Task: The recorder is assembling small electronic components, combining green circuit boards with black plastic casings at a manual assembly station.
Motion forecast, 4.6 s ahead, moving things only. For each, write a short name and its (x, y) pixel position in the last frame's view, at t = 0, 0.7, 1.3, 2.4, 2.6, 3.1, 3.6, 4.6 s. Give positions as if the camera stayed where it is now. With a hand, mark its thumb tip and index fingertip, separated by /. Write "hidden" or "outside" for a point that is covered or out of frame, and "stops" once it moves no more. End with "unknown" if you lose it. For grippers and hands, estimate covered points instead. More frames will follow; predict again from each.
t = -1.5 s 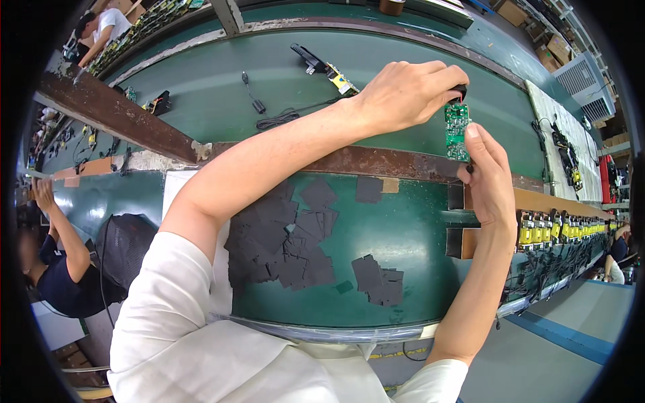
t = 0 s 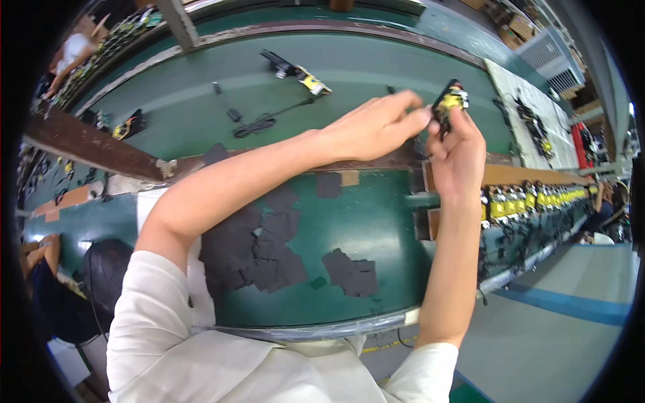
circuit board with black casing and cable: (450, 103) (446, 203) (500, 192) (513, 201) stops
circuit board with black casing and cable: (299, 75) (299, 75) (299, 75) (326, 64) (365, 23) (401, 86) (425, 129) (399, 97)
black square insulating sheet: hidden hidden hidden (322, 185) (344, 160) (414, 114) hidden hidden
row of yellow and black adapter assemblies: (529, 199) (521, 197) (544, 196) (551, 199) stops
left hand: (428, 132)/(423, 116) (380, 190)/(389, 165) (370, 192)/(385, 165) (322, 32)/(310, 24) (370, 25)/(361, 12) (394, 97)/(397, 83) (423, 125)/(418, 119) (415, 99)/(403, 80)
right hand: (451, 105)/(445, 97) (439, 214)/(465, 192) (496, 200)/(510, 185) (329, 189)/(343, 179) (344, 168)/(354, 166) (419, 111)/(420, 113) (471, 101)/(451, 102) (397, 110)/(419, 91)

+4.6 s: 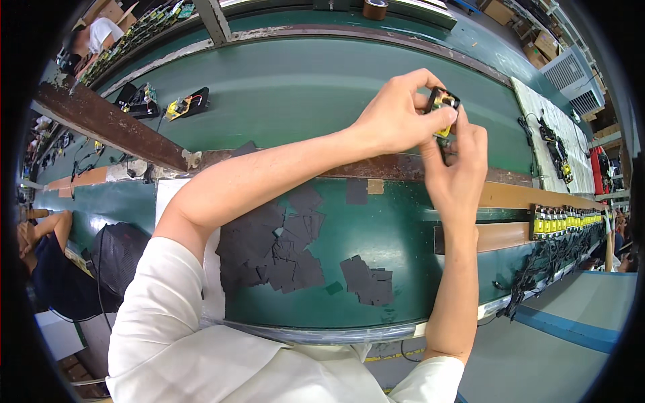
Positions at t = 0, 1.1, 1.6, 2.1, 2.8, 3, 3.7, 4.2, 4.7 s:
circuit board with black casing and cable: (441, 113) (570, 177) (497, 224) (528, 215) (526, 229) stops
left hand: (455, 116)/(444, 96) (425, 199)/(429, 178) (408, 201)/(410, 182) (405, 201)/(411, 181) (405, 206)/(411, 189) (409, 204)/(415, 188) (412, 201)/(415, 187) (412, 202)/(415, 188) (407, 204)/(413, 188)
right hand: (438, 125)/(459, 109) (560, 163)/(557, 159) (485, 226)/(513, 215) (521, 218)/(542, 208) unknown

